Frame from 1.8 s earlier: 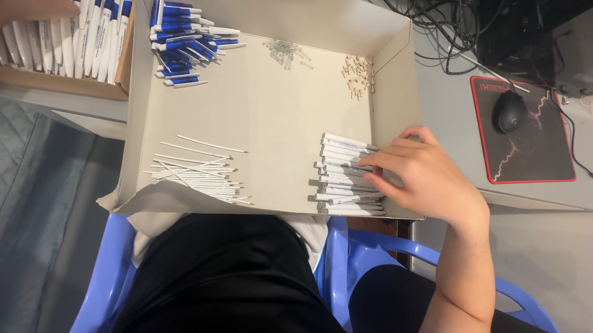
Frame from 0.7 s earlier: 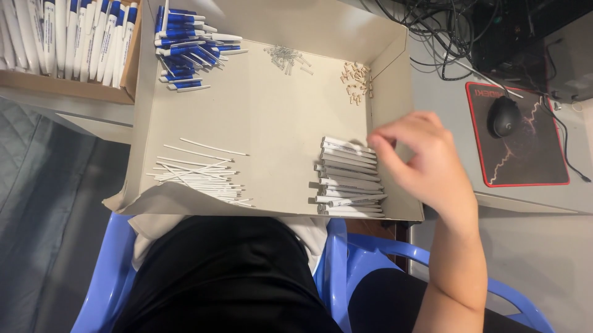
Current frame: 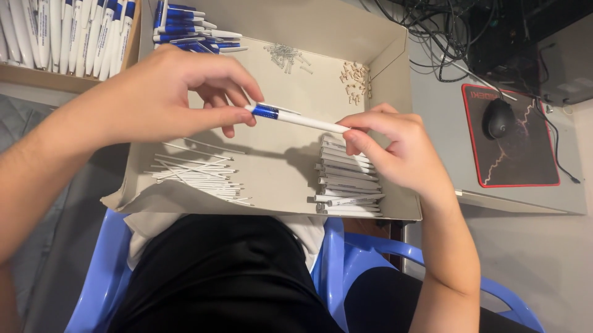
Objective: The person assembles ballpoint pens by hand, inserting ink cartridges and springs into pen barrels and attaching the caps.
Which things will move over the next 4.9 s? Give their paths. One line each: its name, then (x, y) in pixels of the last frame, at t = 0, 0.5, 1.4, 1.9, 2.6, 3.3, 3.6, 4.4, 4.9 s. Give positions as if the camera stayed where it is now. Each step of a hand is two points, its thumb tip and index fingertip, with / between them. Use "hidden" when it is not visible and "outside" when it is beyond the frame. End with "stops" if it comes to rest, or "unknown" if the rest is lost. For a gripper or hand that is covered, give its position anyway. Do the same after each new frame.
left hand: (250, 125)/(259, 111) (253, 104)/(259, 114) (255, 99)/(261, 109) (256, 100)/(262, 113) (247, 115)/(252, 123) (258, 135)/(266, 120) (259, 131)/(267, 123) (258, 120)/(257, 131) (258, 120)/(255, 133)
right hand: (348, 132)/(339, 132) (338, 138)/(333, 130) (341, 131)/(341, 145) (351, 121)/(356, 152) (346, 129)/(358, 160) (344, 130)/(355, 160) (346, 129)/(361, 163) (345, 132)/(347, 152) (346, 128)/(347, 149)

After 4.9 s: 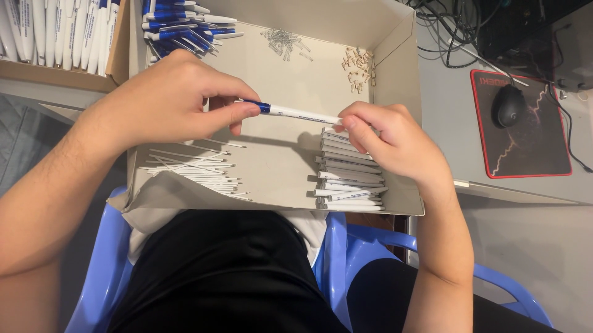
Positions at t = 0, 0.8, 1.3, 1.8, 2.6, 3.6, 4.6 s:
right hand: (347, 118)/(349, 140) (348, 118)/(350, 138) (343, 125)/(343, 127) (346, 121)/(349, 123) (343, 124)/(348, 123) (343, 123)/(344, 128) (345, 120)/(342, 133)

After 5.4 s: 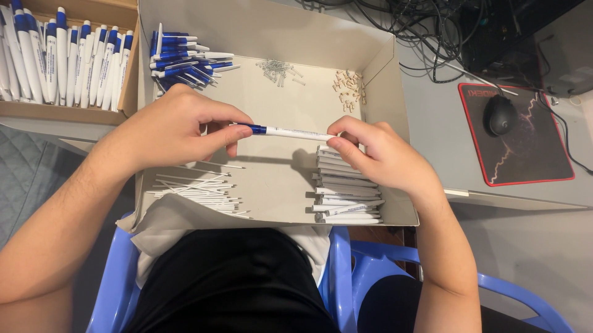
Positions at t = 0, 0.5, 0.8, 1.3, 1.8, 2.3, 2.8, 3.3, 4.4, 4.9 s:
white pen barrel: (301, 135) (301, 135) (305, 133) (309, 124) (348, 83) (363, 78) (359, 83) (346, 96) (321, 117) (316, 134)
blue pen cap with white clip: (254, 129) (255, 130) (257, 128) (246, 109) (234, 95) (327, 45) (361, 65) (272, 41) hidden hidden
left hand: (247, 131)/(253, 141) (248, 133)/(253, 145) (246, 131)/(251, 142) (236, 118)/(246, 107) (225, 99)/(227, 93) (320, 44)/(327, 45) (338, 53)/(340, 61) (248, 42)/(262, 39) (238, 82)/(254, 81) (285, 127)/(288, 136)
right hand: (332, 141)/(334, 146) (330, 141)/(327, 148) (332, 141)/(334, 141) (336, 136)/(337, 139) (370, 111)/(365, 112) (384, 108)/(375, 112) (381, 112)/(373, 116) (374, 119)/(358, 123) (350, 129)/(345, 135) (345, 137)/(342, 142)

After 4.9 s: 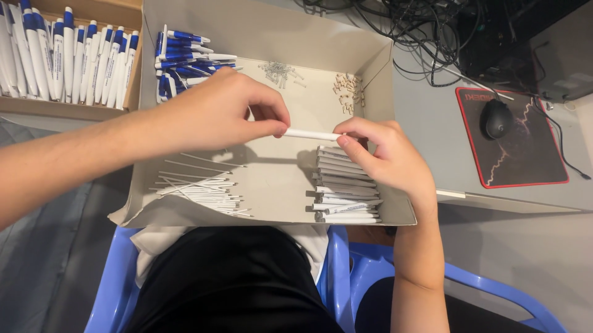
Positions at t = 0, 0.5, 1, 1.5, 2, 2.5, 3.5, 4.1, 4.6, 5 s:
white pen barrel: (313, 135) (325, 146) (325, 145) (325, 144) (326, 145) (325, 144) (325, 142) (324, 141) (328, 149) (330, 149)
blue pen cap with white clip: hidden hidden hidden hidden (217, 140) (217, 140) (217, 141) (240, 118) (202, 108) (202, 108)
thin white ink cartridge: hidden hidden (287, 134) (274, 123) (264, 121) (235, 133) hidden hidden hidden hidden
left hand: (283, 128)/(285, 136) (293, 142)/(298, 147) (269, 131)/(280, 138) (247, 119)/(248, 125) (221, 111)/(224, 118) (194, 115)/(193, 122) (207, 139)/(214, 133) (236, 125)/(238, 114) (284, 157)/(298, 157) (282, 153)/(295, 160)
right hand: (341, 138)/(338, 143) (331, 152)/(323, 152) (332, 151)/(324, 149) (332, 151)/(325, 151) (332, 152)/(326, 151) (332, 152)/(325, 150) (333, 146)/(320, 147) (333, 150)/(318, 142) stops

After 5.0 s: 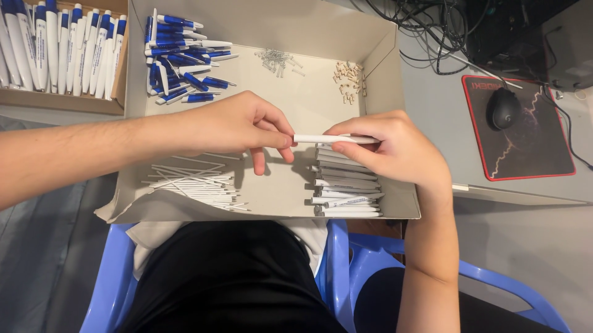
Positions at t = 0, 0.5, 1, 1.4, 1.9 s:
white pen barrel: (332, 139) (340, 139) (344, 171) (349, 189) (352, 196)
left hand: (282, 143)/(296, 151) (274, 128)/(265, 140) (239, 80)/(219, 80) (250, 57)/(235, 56) (266, 56)/(252, 50)
right hand: (334, 141)/(319, 135) (345, 140)/(329, 138) (358, 174)/(353, 172) (362, 188)/(349, 184) (359, 199)/(357, 194)

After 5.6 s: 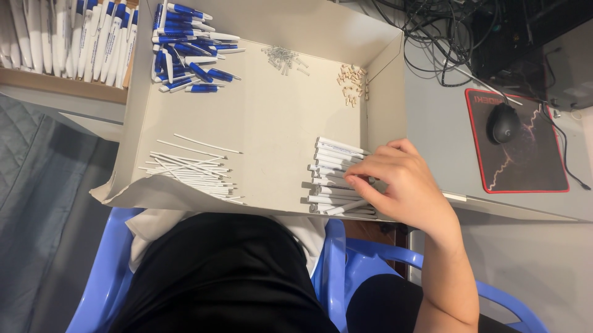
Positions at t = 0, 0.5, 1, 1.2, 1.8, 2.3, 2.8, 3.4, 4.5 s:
white ballpoint pen with blue cap: hidden hidden (281, 77) (308, 90) (321, 123) (319, 117) (308, 104) (289, 104) (279, 135)
right hand: (348, 177)/(349, 183) (350, 177)/(348, 180) (333, 157)/(322, 123) (335, 160)/(319, 116) (346, 136)/(341, 129) (342, 124)/(339, 128) (335, 117)/(328, 114) (334, 106)/(339, 132) (312, 143)/(334, 161)

